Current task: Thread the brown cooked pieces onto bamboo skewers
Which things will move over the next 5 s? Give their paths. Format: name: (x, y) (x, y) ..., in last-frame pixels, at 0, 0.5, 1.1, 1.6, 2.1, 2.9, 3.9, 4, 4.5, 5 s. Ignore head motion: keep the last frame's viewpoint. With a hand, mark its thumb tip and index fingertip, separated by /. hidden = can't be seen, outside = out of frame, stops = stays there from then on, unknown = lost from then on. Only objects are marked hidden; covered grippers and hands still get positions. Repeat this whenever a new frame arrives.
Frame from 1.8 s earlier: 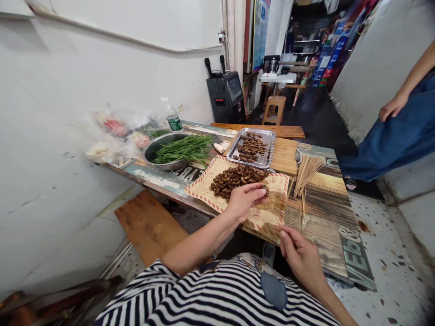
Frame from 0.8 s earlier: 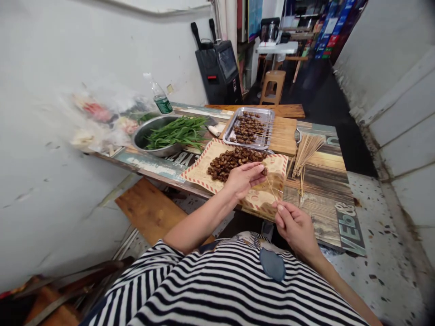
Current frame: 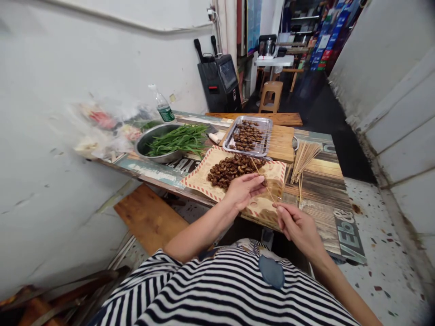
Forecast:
bamboo skewer: (264, 183) (269, 185) (287, 186) (288, 186) (278, 186) (278, 187) (271, 190) (271, 190) (271, 191) (274, 192)
brown cooked piece: (263, 182) (271, 191) (289, 192) (290, 191) (280, 191) (280, 193) (274, 197) (274, 197) (273, 197) (278, 199)
brown cooked piece: hidden hidden hidden hidden (267, 178) (262, 163) (256, 167) (257, 167) (257, 169) (254, 166)
left hand: (264, 179)/(261, 176) (273, 186)/(269, 184) (260, 173)/(256, 173) (260, 172)/(261, 171) (268, 181)/(269, 176) (260, 167)/(261, 162) (253, 164)/(254, 163) stops
right hand: (279, 209)/(272, 207) (282, 214)/(277, 209) (298, 216)/(292, 211) (299, 217)/(293, 212) (291, 216)/(285, 212) (291, 218)/(285, 213) (287, 222)/(281, 217) (287, 222)/(281, 216) (285, 223)/(280, 217) (290, 224)/(284, 218)

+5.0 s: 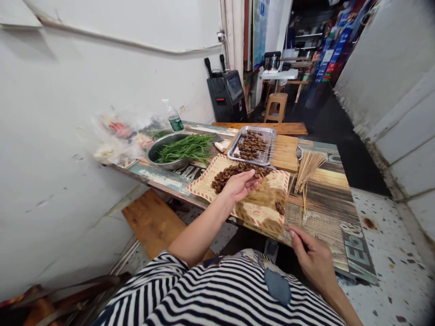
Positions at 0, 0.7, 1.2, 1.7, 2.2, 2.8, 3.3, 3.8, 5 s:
bamboo skewer: (277, 201) (277, 207) (277, 209) stops
brown cooked piece: (280, 208) (281, 213) (280, 215) (281, 216) stops
right hand: (292, 235)/(286, 228) (296, 242)/(290, 234) (296, 244)/(290, 235) (297, 245)/(290, 236) (297, 246)/(290, 237) stops

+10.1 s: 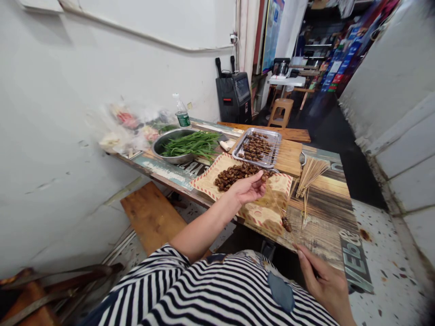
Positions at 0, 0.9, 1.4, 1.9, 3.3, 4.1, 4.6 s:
bamboo skewer: (283, 217) (283, 217) (284, 217) (285, 217) (280, 208) stops
brown cooked piece: (287, 225) (287, 225) (288, 225) (289, 224) (283, 216) stops
brown cooked piece: (264, 177) (265, 176) (266, 177) (267, 178) (271, 181) stops
left hand: (261, 173)/(264, 177) (262, 172)/(264, 176) (263, 172)/(265, 176) (265, 174)/(265, 177) (272, 177)/(270, 180) (268, 178)/(268, 181) (269, 180)/(270, 182)
right hand: (301, 257)/(295, 246) (303, 258)/(297, 246) (303, 259)/(298, 247) (304, 257)/(297, 247) (295, 246)/(289, 238) stops

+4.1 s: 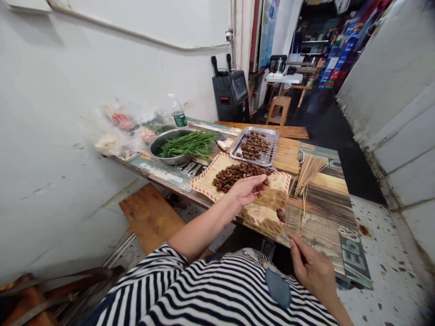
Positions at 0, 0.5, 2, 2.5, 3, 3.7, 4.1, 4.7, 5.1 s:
bamboo skewer: (277, 208) (276, 207) (281, 201) (283, 202) (284, 204) (283, 204) (280, 203) (275, 205) (273, 206)
brown cooked piece: (281, 216) (280, 215) (283, 206) (285, 209) (286, 209) (285, 210) (282, 211) (278, 212) (276, 212)
brown cooked piece: (266, 181) (267, 183) (278, 192) (280, 195) (281, 196) (280, 196) (277, 197) (272, 199) (271, 199)
brown cooked piece: hidden hidden hidden hidden hidden (267, 182) (268, 180) (259, 176) (260, 175)
left hand: (266, 177)/(266, 180) (267, 179)/(268, 181) (249, 179)/(251, 174) (254, 180)/(254, 180) unknown
right hand: (293, 245)/(289, 235) (291, 244)/(288, 235) (292, 234)/(288, 226) (295, 236)/(290, 229) (295, 237)/(291, 230) (294, 238)/(290, 230) (292, 238)/(287, 231) (289, 239)/(284, 232) (287, 239)/(283, 231)

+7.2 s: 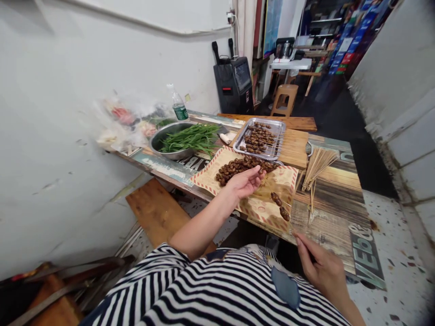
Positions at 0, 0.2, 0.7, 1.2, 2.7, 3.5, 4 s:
left hand: (259, 167)/(260, 170) (259, 168)/(260, 169) (261, 170)/(262, 170) (262, 170)/(263, 170) (266, 170)/(264, 167) (269, 171)/(269, 171) (267, 173)/(267, 171)

